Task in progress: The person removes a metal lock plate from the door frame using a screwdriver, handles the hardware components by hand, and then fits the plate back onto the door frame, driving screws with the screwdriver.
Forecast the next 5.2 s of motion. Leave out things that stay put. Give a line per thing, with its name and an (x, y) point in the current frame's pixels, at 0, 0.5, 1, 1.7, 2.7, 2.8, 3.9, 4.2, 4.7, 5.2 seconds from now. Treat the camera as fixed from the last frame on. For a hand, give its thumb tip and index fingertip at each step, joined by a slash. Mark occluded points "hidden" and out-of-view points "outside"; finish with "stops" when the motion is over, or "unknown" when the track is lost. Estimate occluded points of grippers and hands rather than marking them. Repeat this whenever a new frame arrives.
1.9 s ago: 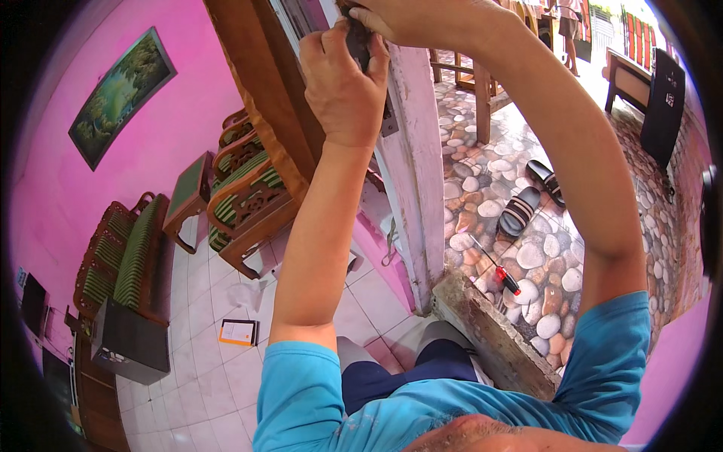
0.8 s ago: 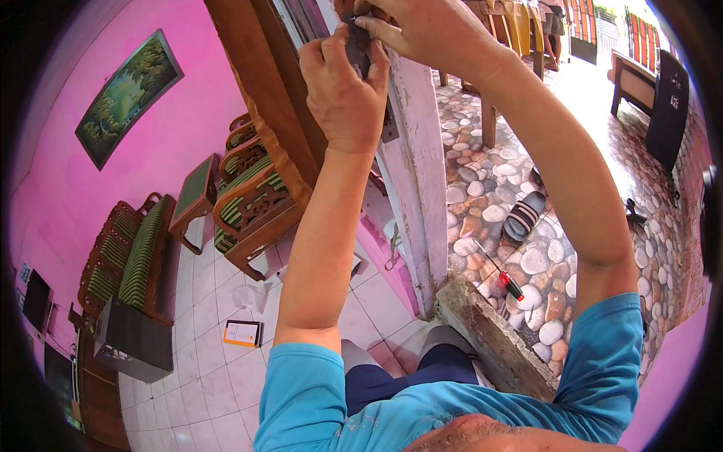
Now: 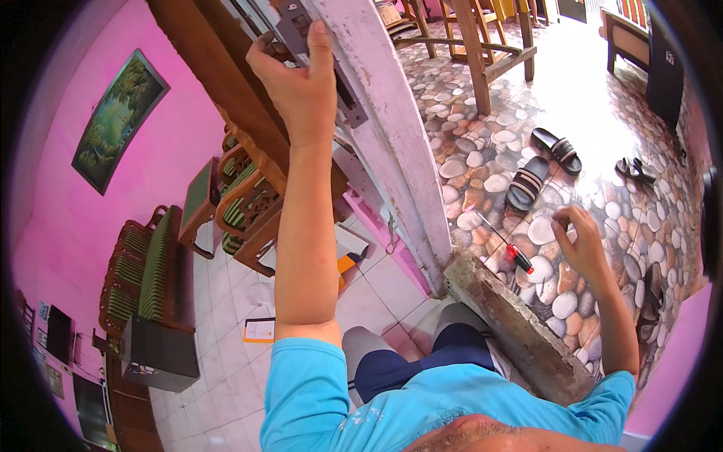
red and black screwdriver: (511, 249) (511, 249) (506, 237) (563, 65) outside outside outside outside outside hidden
metal lock strike plate: (295, 25) hidden hidden (300, 25) (306, 24) (306, 24) (307, 23) (306, 23) (309, 22) (314, 20)
right hand: (560, 226)/(562, 222) (576, 272)/(582, 262) (513, 255)/(519, 236) (616, 104)/(596, 59) (536, 11)/outside (537, 13)/outside (537, 13)/outside (548, 4)/outside outside outside

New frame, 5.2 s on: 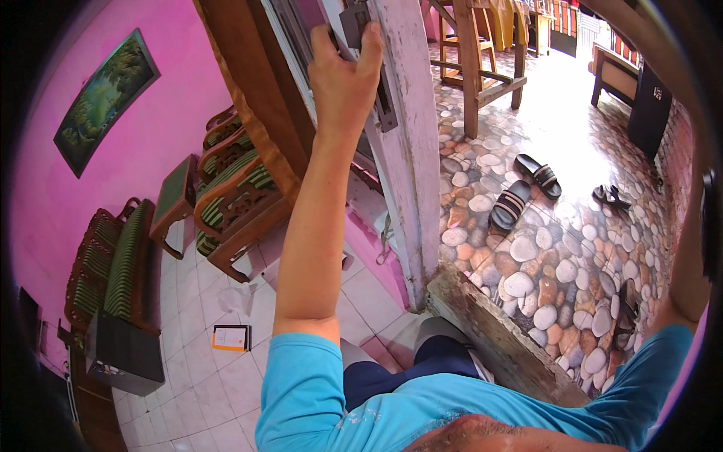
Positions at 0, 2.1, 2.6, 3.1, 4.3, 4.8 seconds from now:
red and black screwdriver: hidden outside outside outside (521, 4) (530, 4)
right hand: (571, 23)/(553, 0) outside outside outside outside outside/(563, 13)

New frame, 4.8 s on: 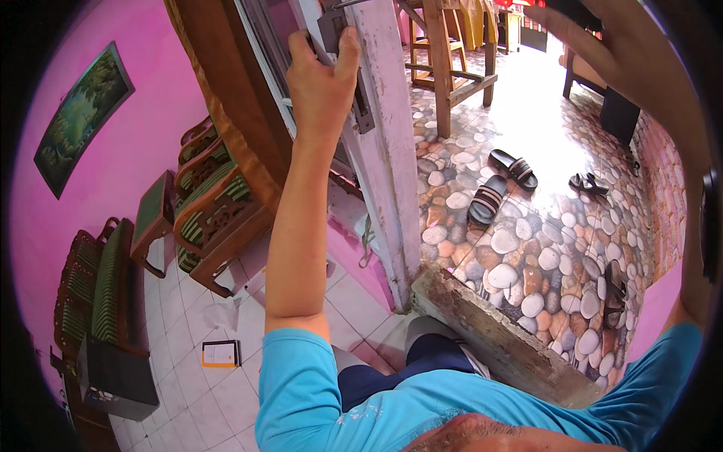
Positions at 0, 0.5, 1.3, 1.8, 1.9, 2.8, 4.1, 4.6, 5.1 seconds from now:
red and black screwdriver: (506, 3) hidden hidden (483, 39) (488, 46) (477, 23) (462, 55) (474, 67) (470, 64)
metal lock strike plate: (332, 28) (333, 28) (328, 30) (348, 71) (349, 83) (353, 111) (347, 150) (347, 118) (356, 117)
left hand: (357, 33)/(333, 42) (356, 32)/(325, 40) (357, 35)/(322, 40) (371, 71)/(321, 56) (370, 79)/(324, 66) (378, 95)/(345, 95) (371, 135)/(341, 129) (371, 109)/(337, 102) (378, 101)/(339, 100)
right hand: outside/(538, 10) outside (512, 31)/outside (552, 70)/(484, 16) (557, 80)/(482, 26) (522, 29)/(472, 16) (518, 47)/(475, 59) (505, 59)/(464, 72) (517, 56)/(471, 76)

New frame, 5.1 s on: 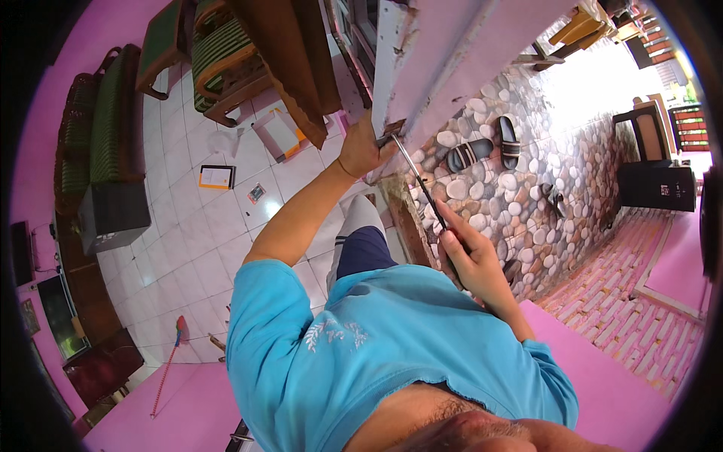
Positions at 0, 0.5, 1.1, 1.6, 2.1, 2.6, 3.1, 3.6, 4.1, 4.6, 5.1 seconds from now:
red and black screwdriver: (436, 210) (433, 206) (435, 208) (435, 216) (443, 222) (442, 221) (435, 219) (436, 227) (440, 224) stops
right hand: (442, 239)/(435, 208) (443, 239)/(438, 206) (453, 226)/(435, 203) (443, 244)/(439, 209) (452, 247)/(463, 209) (445, 246)/(448, 211) (438, 249)/(440, 213) (448, 247)/(434, 220) (446, 252)/(449, 226) (446, 250)/(451, 210) (441, 248)/(442, 212)

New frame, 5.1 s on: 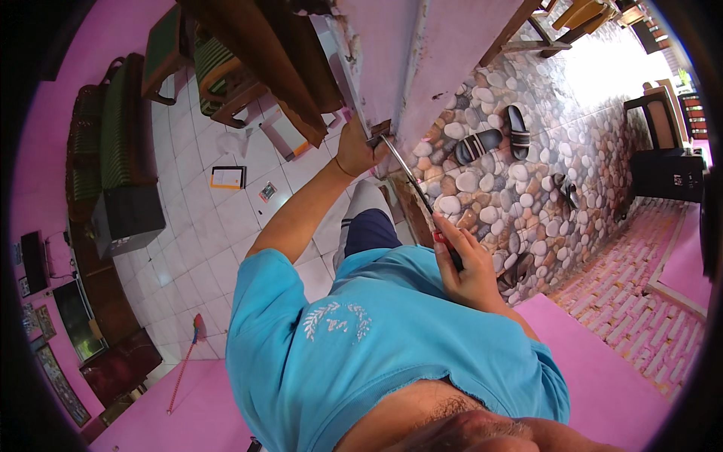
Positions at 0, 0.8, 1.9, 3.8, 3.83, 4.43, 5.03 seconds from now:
right hand: (439, 247)/(438, 212) (454, 245)/(437, 224) (439, 245)/(438, 209) (442, 240)/(440, 209) (443, 240)/(440, 209) (445, 242)/(432, 219) (442, 247)/(441, 210)

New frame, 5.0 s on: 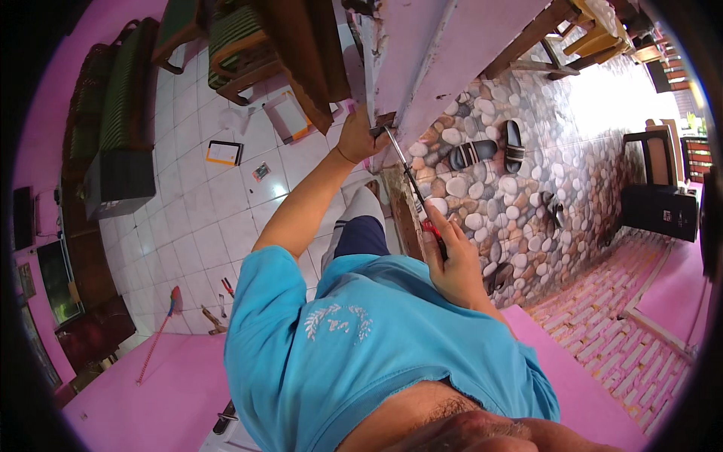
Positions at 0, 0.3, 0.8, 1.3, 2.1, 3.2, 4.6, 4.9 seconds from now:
red and black screwdriver: (424, 210) (424, 208) (418, 208) (432, 245) (431, 233) (452, 218) (435, 212) (433, 206)
metal lock strike plate: (377, 131) (378, 131) (373, 129) (373, 114) (365, 115) (387, 129) (380, 130) (380, 130)
left hand: (397, 135)/(381, 103) (396, 134)/(385, 102) (393, 129)/(380, 102) (394, 122)/(362, 83) (376, 115)/(360, 91) (398, 130)/(403, 137) (396, 144)/(413, 140) (392, 141)/(411, 139)
right hand: (427, 236)/(430, 201) (428, 232)/(429, 199) (430, 224)/(420, 199) (435, 260)/(431, 234) (431, 253)/(436, 223) (454, 243)/(458, 216) (437, 236)/(440, 205) (436, 239)/(444, 203)

